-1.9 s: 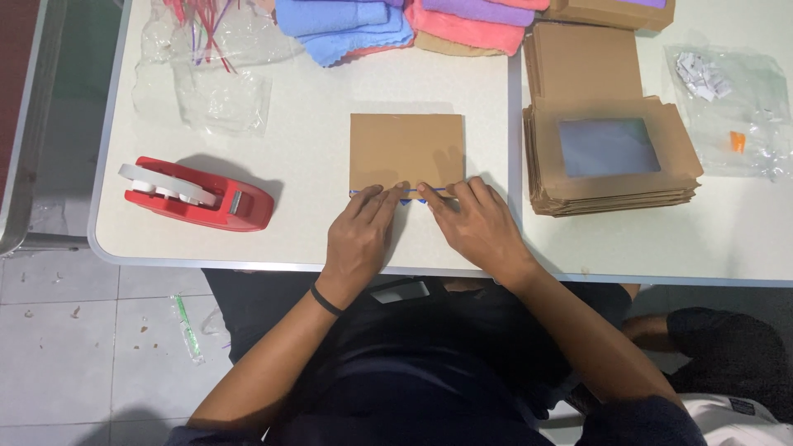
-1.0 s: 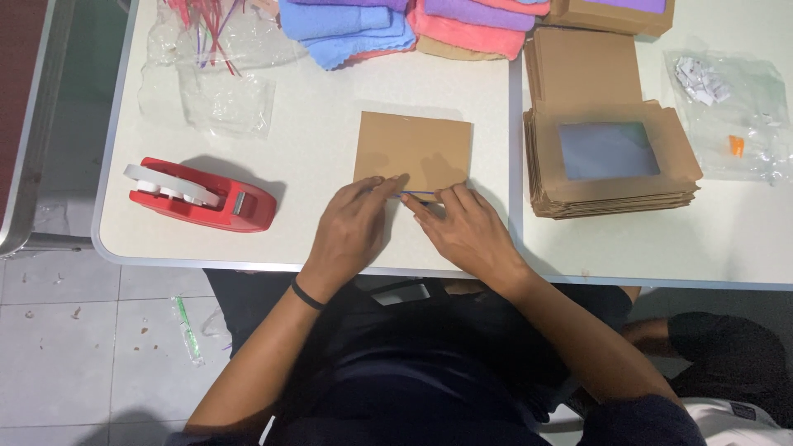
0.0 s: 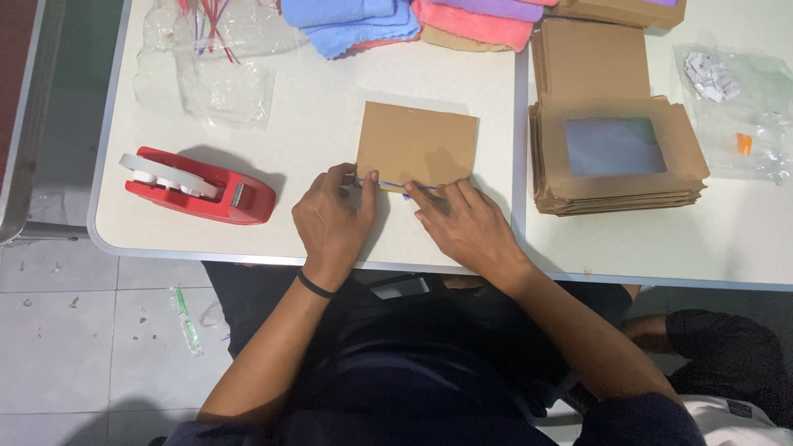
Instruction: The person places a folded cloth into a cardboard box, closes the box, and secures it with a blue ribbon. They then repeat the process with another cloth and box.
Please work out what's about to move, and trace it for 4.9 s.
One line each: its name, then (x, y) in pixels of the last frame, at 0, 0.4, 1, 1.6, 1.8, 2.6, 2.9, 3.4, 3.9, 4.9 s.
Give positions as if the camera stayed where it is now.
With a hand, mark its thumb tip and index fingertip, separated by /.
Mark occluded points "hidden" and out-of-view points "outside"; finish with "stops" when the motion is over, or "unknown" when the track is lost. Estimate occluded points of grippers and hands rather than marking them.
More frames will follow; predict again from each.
left hand: (375, 172)/(354, 170) (376, 167)/(355, 161) (389, 170)/(356, 165) (401, 178)/(351, 166) (404, 181)/(351, 166) (393, 202)/(409, 191) (396, 199)/(408, 187) (405, 196)/(408, 187) (392, 203)/(391, 209) (385, 202)/(386, 208)
right hand: (413, 214)/(414, 190) (417, 212)/(422, 189) (421, 213)/(425, 185) (415, 213)/(420, 192) (414, 214)/(416, 193) (429, 210)/(412, 191) (434, 210)/(416, 188) (440, 207)/(421, 191) (327, 204)/(328, 188) (241, 194)/(245, 194)

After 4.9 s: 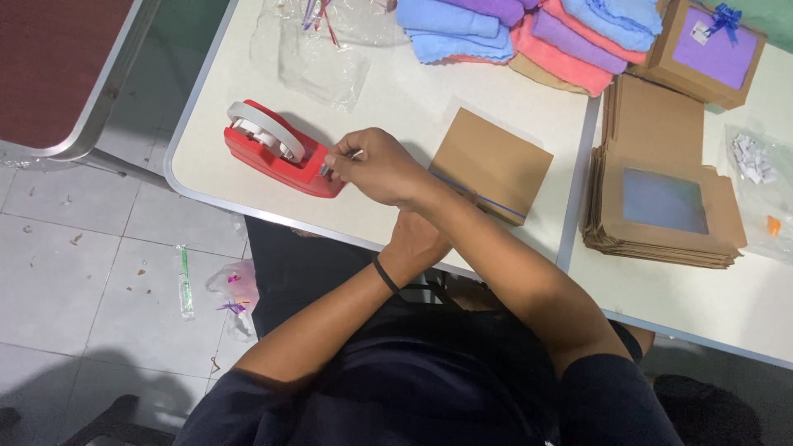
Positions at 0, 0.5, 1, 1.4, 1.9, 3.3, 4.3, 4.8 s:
left hand: (448, 202)/(447, 208) (447, 204)/(446, 210) (450, 203)/(449, 209) (451, 206)/(450, 212) (467, 203)/(467, 199) (469, 202)/(485, 195) (466, 199)/(487, 189) (464, 205)/(487, 198)
right hand: (333, 163)/(329, 164) (339, 171)/(335, 175) (342, 171)/(340, 179) (353, 173)/(347, 181) (444, 186)/(444, 174) (485, 200)/(521, 198) (489, 203)/(487, 198) (490, 202)/(487, 198)

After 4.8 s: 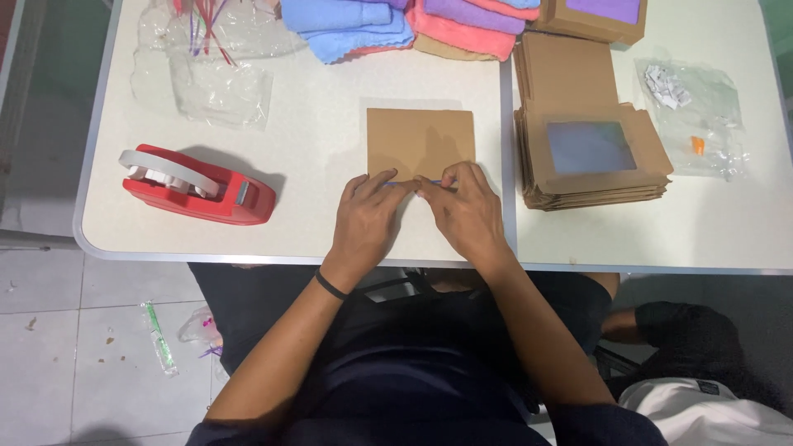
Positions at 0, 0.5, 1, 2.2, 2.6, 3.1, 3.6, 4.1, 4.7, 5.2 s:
cardboard gift box with pink cloth and blue ribbon: (421, 150) (424, 149) (433, 163) (426, 185) (423, 194) (428, 205) (418, 158) (429, 171) (431, 179) (425, 186)
left hand: (397, 199)/(416, 188) (386, 208)/(366, 150) (373, 174)/(369, 149) (402, 196)/(356, 147) (411, 196)/(351, 151) (418, 197)/(373, 149) (393, 178)/(345, 125) (391, 176)/(366, 143) (393, 172)/(395, 163) (417, 191)/(401, 174)
right hand: (421, 191)/(418, 187) (466, 190)/(463, 169) (506, 175)/(505, 147) (474, 181)/(463, 172) (481, 183)/(443, 206) (503, 184)/(468, 251) (455, 208)/(505, 162) (471, 194)/(489, 165) (483, 192)/(489, 161) (486, 200)/(497, 155)

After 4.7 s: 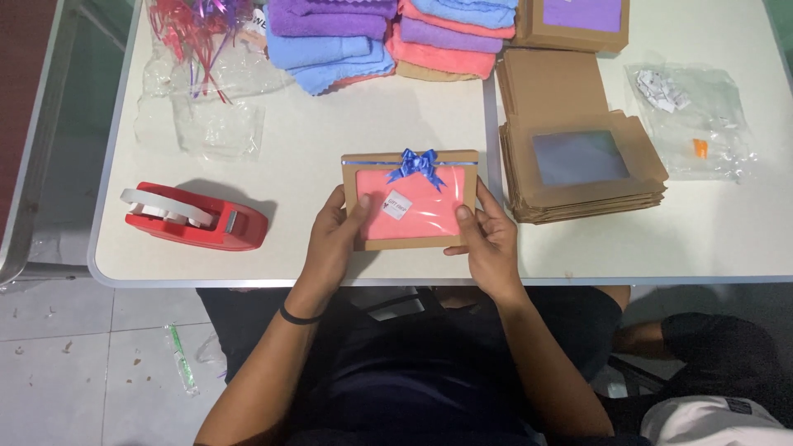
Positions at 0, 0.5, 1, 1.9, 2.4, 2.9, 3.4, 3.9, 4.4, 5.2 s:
cardboard gift box with pink cloth and blue ribbon: (410, 199) (404, 207) (402, 212) (393, 216) (387, 221) (391, 223) (504, 166) (615, 90) (619, 67) (427, 141)
left hand: (367, 195)/(374, 186) (391, 212)/(380, 196) (318, 177)/(351, 161) (341, 201)/(329, 171) (344, 202)/(328, 169) (347, 201)/(327, 168) (358, 206)/(331, 178) (377, 214)/(352, 189) stops
right hand: (464, 209)/(472, 177) (466, 217)/(477, 172) (463, 221)/(475, 183) (443, 238)/(440, 204) (434, 245)/(431, 215) (437, 244)/(435, 216) (556, 199)/(564, 177) (665, 125)/(656, 109) (658, 96)/(662, 72) (485, 147)/(480, 116)

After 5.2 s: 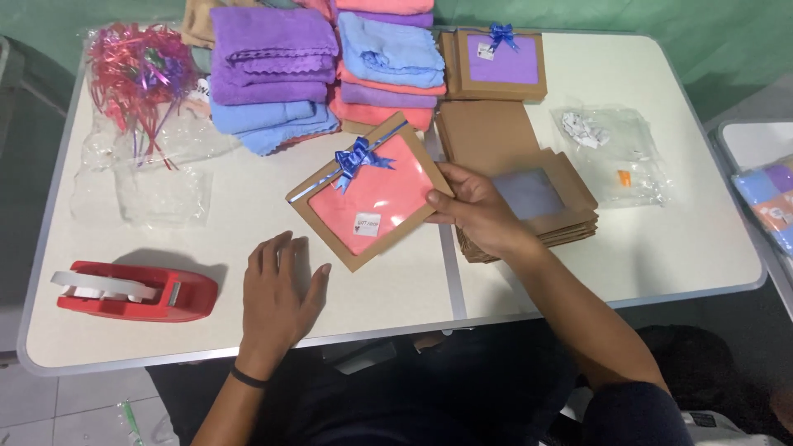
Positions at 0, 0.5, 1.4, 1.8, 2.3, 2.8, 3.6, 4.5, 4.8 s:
cardboard gift box with pink cloth and blue ribbon: (370, 192) (371, 194) (445, 148) (597, 59) (612, 50) (563, 48) (507, 41) (486, 58) (486, 58)
right hand: (424, 195)/(418, 165) (425, 241)/(408, 255) (500, 173)/(519, 160) (646, 90)/(627, 101) (642, 82)/(639, 79) (594, 79)/(588, 82) (495, 76)/(537, 37) (526, 155)/(549, 131) (571, 189)/(573, 183)

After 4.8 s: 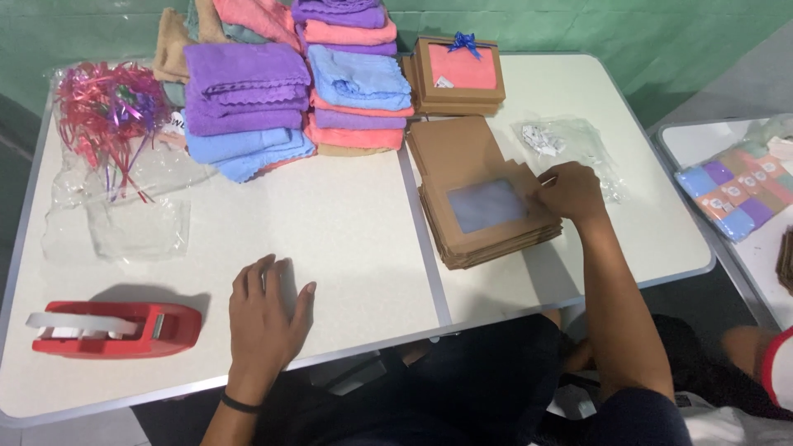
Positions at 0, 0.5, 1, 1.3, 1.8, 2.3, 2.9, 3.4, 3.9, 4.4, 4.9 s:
flat unfolded cardboard box with window: (475, 181) (489, 177) (523, 175) (466, 171) (316, 270) (326, 259) stops
folded light blue cloth: (359, 78) (359, 78) (359, 78) (359, 78) (359, 78) (359, 78) (359, 78) (359, 78) (350, 76) (397, 31) (402, 147)
left hand: (310, 288)/(283, 261) (309, 289)/(283, 268) (309, 293)/(282, 270) (302, 292)/(284, 272) (262, 293)/(248, 269) (283, 294)/(276, 275) (302, 299)/(277, 276) stops
right hand: (536, 195)/(537, 190) (569, 181)/(565, 174) (607, 178)/(609, 171) (561, 196)/(576, 176) (383, 272)/(388, 252) (379, 271)/(389, 257) (377, 272)/(388, 259) (375, 200)/(392, 186) (337, 110)/(342, 73) (415, 9)/(408, 17) (429, 140)/(405, 134)

